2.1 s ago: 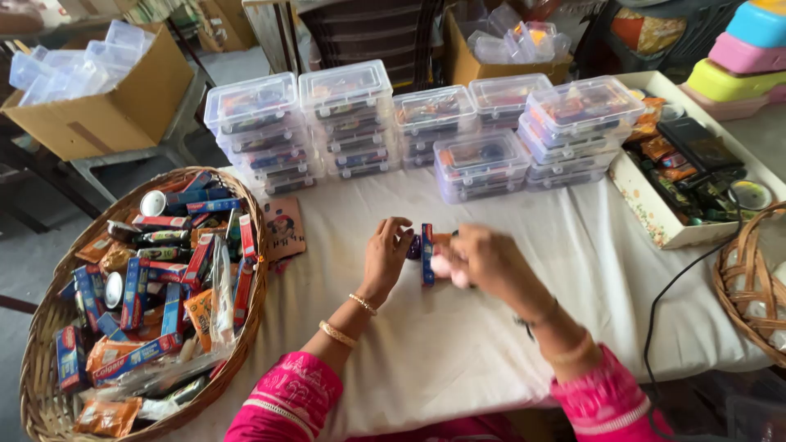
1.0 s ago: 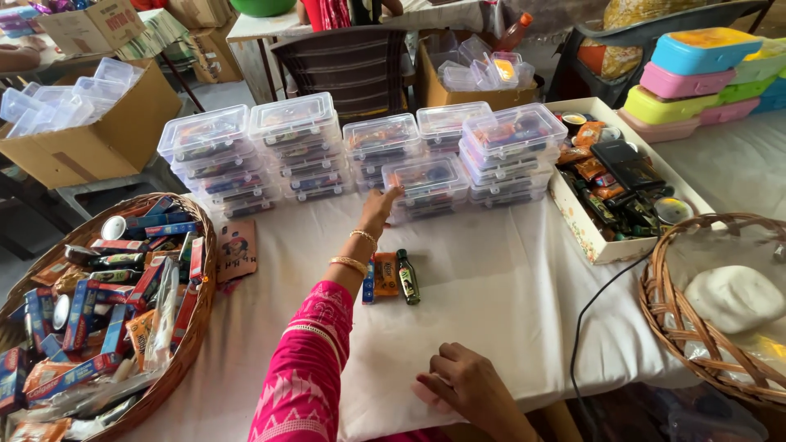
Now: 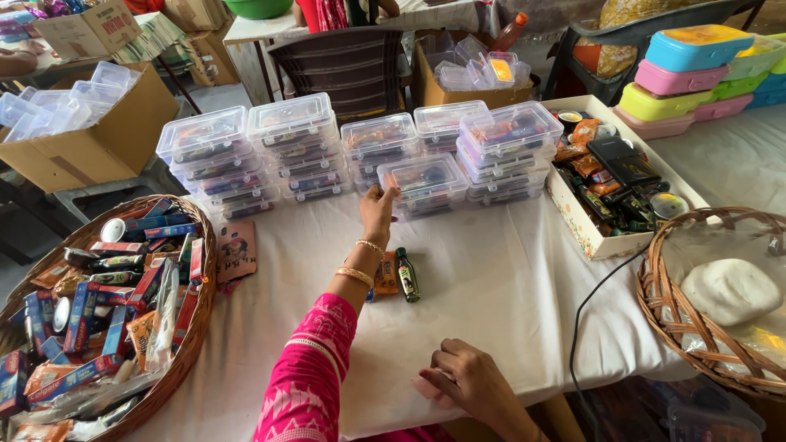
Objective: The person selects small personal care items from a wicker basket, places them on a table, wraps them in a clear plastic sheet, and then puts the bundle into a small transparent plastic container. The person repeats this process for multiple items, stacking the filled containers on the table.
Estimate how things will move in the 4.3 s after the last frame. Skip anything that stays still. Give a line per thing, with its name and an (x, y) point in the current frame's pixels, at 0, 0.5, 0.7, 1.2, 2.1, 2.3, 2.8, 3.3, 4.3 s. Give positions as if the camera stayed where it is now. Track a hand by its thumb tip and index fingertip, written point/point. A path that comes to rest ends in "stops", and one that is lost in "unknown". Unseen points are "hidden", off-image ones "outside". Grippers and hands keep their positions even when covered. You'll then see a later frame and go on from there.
clear plastic container with toiletries and dark round jar: (422, 178) (420, 212) (433, 280) outside (620, 422) stops
clear plastic container with toiletries and red-blue carton: (426, 205) (426, 205) (426, 205) (426, 205) (426, 205) (426, 205) (422, 196) (418, 204) outside
pink cloth: (430, 388) (457, 359) (479, 371) outside outside outside (495, 406) (504, 409) outside
left hand: (398, 189)/(390, 199) (372, 212)/(364, 219) (381, 268)/(380, 267) (398, 314)/(398, 329) (387, 268)/(382, 272) (399, 228)/(389, 228) (400, 198)/(385, 204) (381, 203)/(377, 212) (466, 398)/(459, 394)
right hand: (422, 372)/(441, 373) (455, 336)/(454, 317) (484, 336)/(477, 298) outside/(537, 437) outside outside (485, 373)/(489, 379) (498, 371)/(494, 368) outside

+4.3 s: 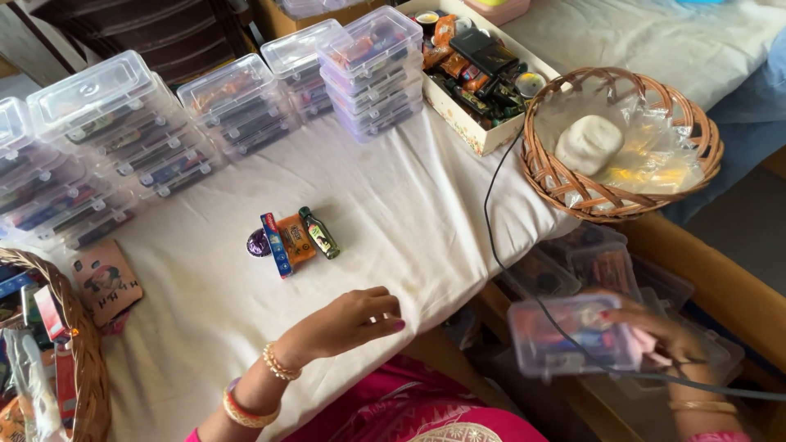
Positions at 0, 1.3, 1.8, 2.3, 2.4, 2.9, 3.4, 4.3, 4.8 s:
clear plastic container with toiletries and red-blue carton: (574, 335) (537, 275) (537, 275) hidden hidden hidden hidden hidden hidden
pink cloth: (648, 346) (397, 328) (238, 227) (299, 180) (310, 169) (304, 201) (272, 180) (308, 177) (305, 192)
small blue and red toothpaste carton: (276, 244) (276, 244) (275, 255) (259, 226) (253, 225) (205, 236) stops
small dark green bottle: (319, 233) (319, 233) (319, 233) (319, 233) (319, 233) (299, 243) (266, 229) (216, 206) (278, 188)
small round purple jar: (259, 243) (250, 250) hidden hidden hidden (193, 265) stops
left hand: (403, 328)/(397, 327) (253, 220)/(250, 221) (273, 232)/(265, 217) (285, 240)/(269, 224) (276, 238)/(261, 227) (318, 253)/(300, 236) (280, 234)/(266, 223) (245, 220)/(236, 218) (296, 250)/(274, 236)
right hand: (607, 317)/(577, 305) (374, 325)/(375, 313) (250, 240)/(244, 219) (304, 175)/(305, 174) (309, 163)/(311, 160) (304, 211)/(312, 195) (287, 186)/(289, 176) (299, 163)/(291, 181) (292, 176)/(290, 169)

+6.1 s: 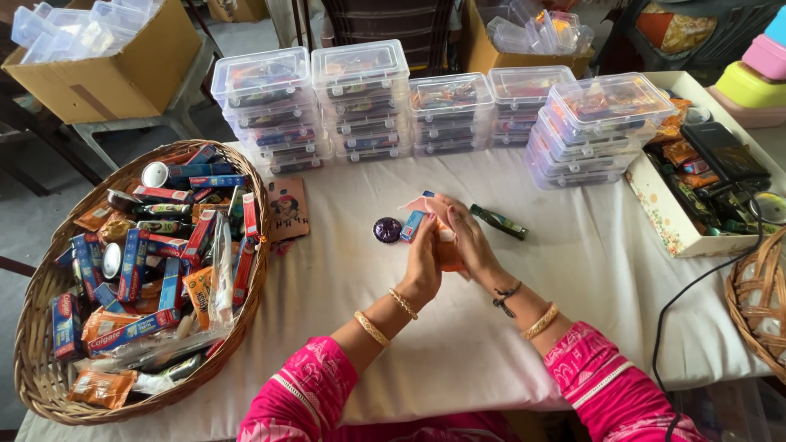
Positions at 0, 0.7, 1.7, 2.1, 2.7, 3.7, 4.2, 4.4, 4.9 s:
pink cloth: (432, 215) (435, 214) (447, 213) (493, 194) (511, 184) (457, 212) (507, 183) (531, 172) (550, 174)
small blue and red toothpaste carton: (415, 219) (427, 216) (431, 219) (455, 223) (454, 232) stops
orange sachet: (447, 249) (449, 242) (476, 232) (484, 229) stops
small round purple jar: (388, 230) (388, 230) (388, 230) (388, 230) (402, 228) (442, 226) (433, 235) stops
left hand: (429, 218)/(443, 213) (418, 202)/(429, 200) (446, 225)/(437, 218) (458, 240)/(451, 216) (412, 238)/(398, 218) (460, 239)/(450, 207) (439, 242)/(433, 220) stops
right hand: (453, 208)/(437, 195) (438, 222)/(437, 211) (451, 226)/(451, 212) (496, 205)/(498, 181) (511, 177)/(520, 169) (454, 217)/(458, 206) (516, 179)/(517, 164) (542, 169)/(539, 162) (552, 182)/(553, 163)

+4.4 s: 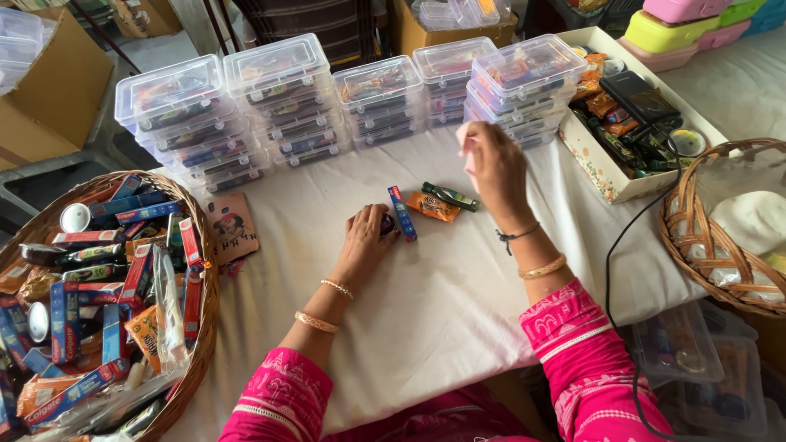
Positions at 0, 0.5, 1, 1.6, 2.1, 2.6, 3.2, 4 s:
pink cloth: (467, 145) (487, 144) (492, 215) (545, 255) (563, 292) (673, 284) outside outside
left hand: (396, 233)/(387, 209) (396, 235)/(387, 213) (393, 233)/(387, 209) (464, 247)/(470, 241) (675, 200)/(682, 193) (725, 205)/(727, 196) (713, 207)/(708, 197) (702, 195)/(727, 163)
right hand: (476, 140)/(473, 134) (490, 151)/(488, 132) (490, 227)/(499, 199) (529, 282)/(542, 258) (556, 301)/(554, 302) unknown

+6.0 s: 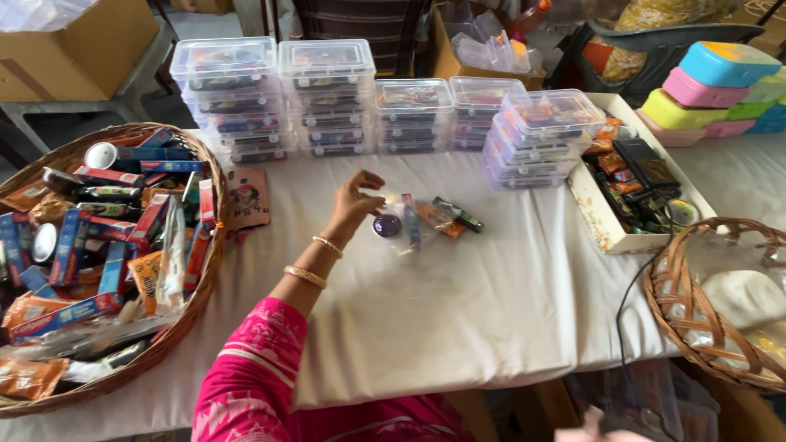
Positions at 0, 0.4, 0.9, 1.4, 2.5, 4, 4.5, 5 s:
pink cloth: hidden (448, 270) (391, 189) (424, 164) (373, 197) (521, 210) stops
small blue and red toothpaste carton: (410, 220) (410, 220) (410, 220) (410, 220) (410, 220) (439, 199) stops
clear plastic wrapping sheet: (409, 223) (411, 220) (393, 210) (343, 168) (377, 218) (384, 211) (371, 223) (376, 222)
left hand: (384, 199)/(381, 183) (389, 209)/(387, 194) (393, 208)/(390, 195) (333, 165)/(333, 161) (392, 244)/(375, 217) (393, 231)/(390, 205) (350, 208)/(337, 201) (356, 221)/(338, 222)

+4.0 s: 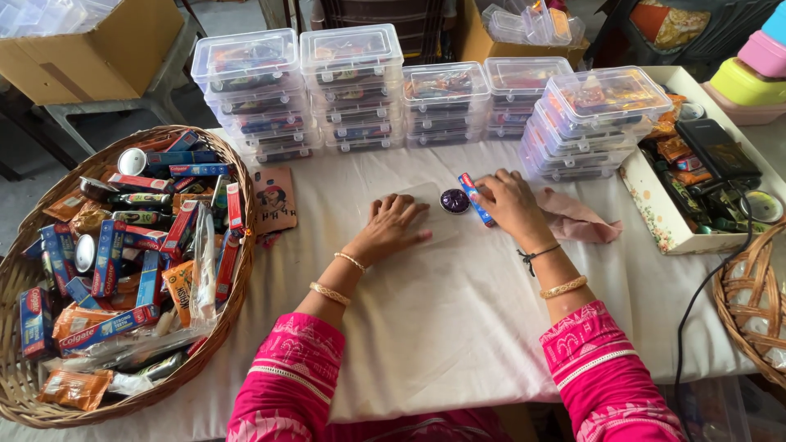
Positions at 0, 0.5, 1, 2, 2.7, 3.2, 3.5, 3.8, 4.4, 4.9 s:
small blue and red toothpaste carton: (476, 199) (477, 198) (477, 198) (477, 202) (476, 197) (493, 202) (488, 193) stops
small dark green bottle: (510, 215) (510, 215) (510, 215) (510, 215) (510, 215) (518, 199) (521, 192) (534, 188) (430, 215) (408, 227)
clear plastic wrapping sheet: (418, 211) (403, 223) (408, 222) (433, 226) (426, 227) (421, 218) (426, 219) (424, 219) (428, 217) (420, 219)
left hand: (426, 233)/(424, 205) (381, 207)/(367, 199) (387, 221)/(369, 222) (426, 231)/(425, 211) (426, 231)/(420, 225) (422, 217)/(413, 213) (422, 214)/(416, 208) (421, 212)/(415, 207) (418, 212)/(415, 205) (410, 199)/(404, 197)
right hand: (472, 199)/(476, 188) (431, 243)/(428, 223) (431, 239)/(433, 215) (467, 194)/(471, 189) (470, 197)/(470, 179) (486, 198)/(489, 182) (518, 194)/(519, 173) (529, 171)/(534, 157) (457, 191)/(462, 191) (445, 198)/(436, 210)

